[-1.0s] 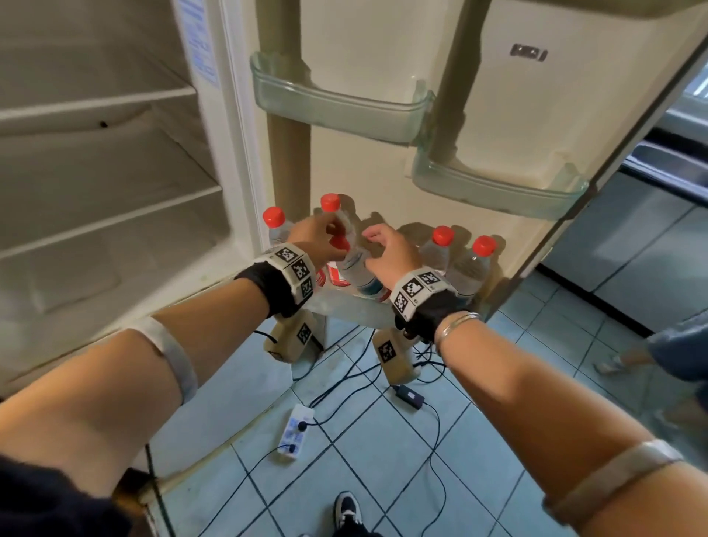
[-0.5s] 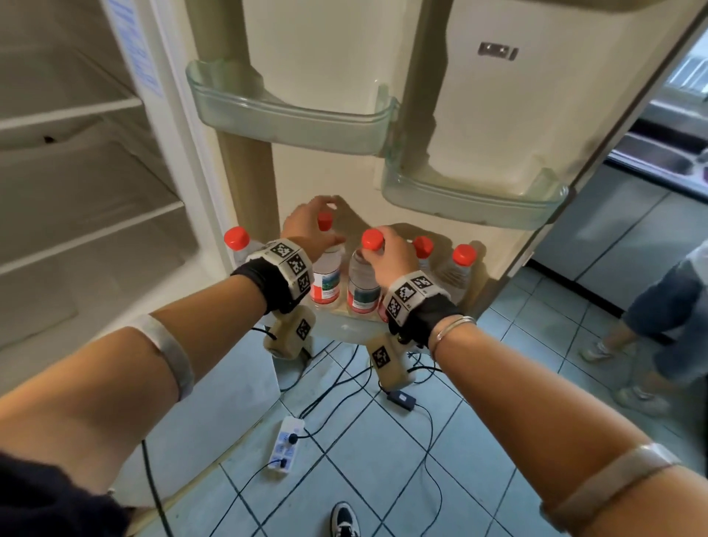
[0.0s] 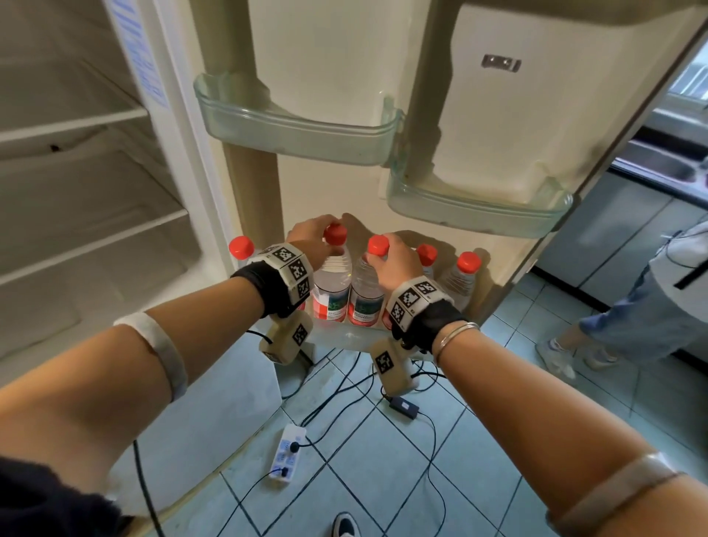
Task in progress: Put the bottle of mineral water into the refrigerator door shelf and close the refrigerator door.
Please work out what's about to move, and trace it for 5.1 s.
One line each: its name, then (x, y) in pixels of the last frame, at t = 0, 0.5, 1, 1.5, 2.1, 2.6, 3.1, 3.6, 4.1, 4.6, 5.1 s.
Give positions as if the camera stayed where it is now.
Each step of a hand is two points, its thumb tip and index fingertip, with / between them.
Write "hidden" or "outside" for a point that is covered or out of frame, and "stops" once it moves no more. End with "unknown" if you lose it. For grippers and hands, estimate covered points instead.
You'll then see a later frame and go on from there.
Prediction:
red-capped water bottle: (246, 261) (246, 261) (274, 283) (286, 276) (295, 274) (269, 265) (250, 258) (250, 258) (250, 258) hidden hidden
white refrigerator door: (415, 144) (415, 144) (415, 144) (415, 144) (415, 144) (415, 144) (414, 142) (429, 172) (409, 241) (153, 305) outside
left hand: (342, 252)/(340, 226) (319, 246)/(315, 218) (268, 251)/(267, 230) (289, 243)/(299, 227) (295, 245)/(304, 230) (322, 243)/(328, 226) (327, 267)/(332, 247) (286, 352)/(290, 321) (151, 532)/(144, 452) outside unknown
right hand: (366, 252)/(377, 241) (369, 255)/(376, 237) (370, 254)/(375, 241) (369, 253)/(376, 239) (426, 256)/(422, 251) (534, 240)/(554, 223) (535, 228)/(563, 205) (572, 284)/(584, 267) (604, 406)/(586, 324) outside/(270, 508) outside

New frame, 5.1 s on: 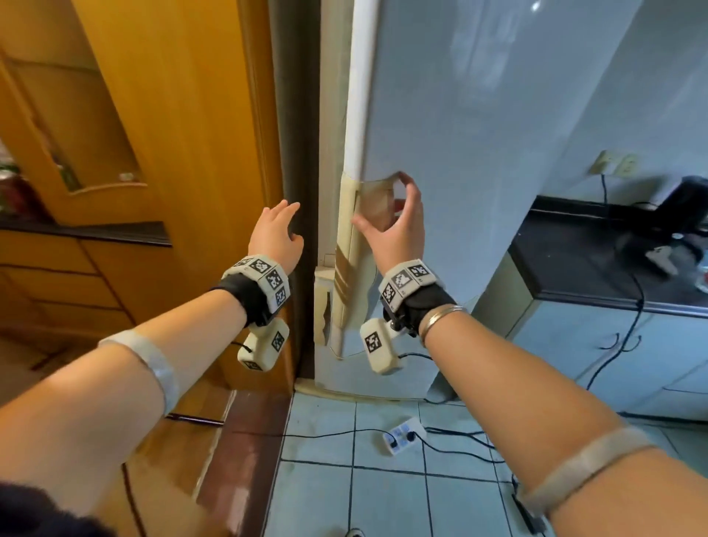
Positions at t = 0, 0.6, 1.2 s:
white refrigerator door: (465, 155) (453, 109) (452, 112)
left hand: (297, 231)/(294, 197) (295, 179)/(288, 147) (306, 173)/(303, 146)
right hand: (355, 215)/(401, 176) (361, 177)/(361, 144) (370, 178)/(377, 140)

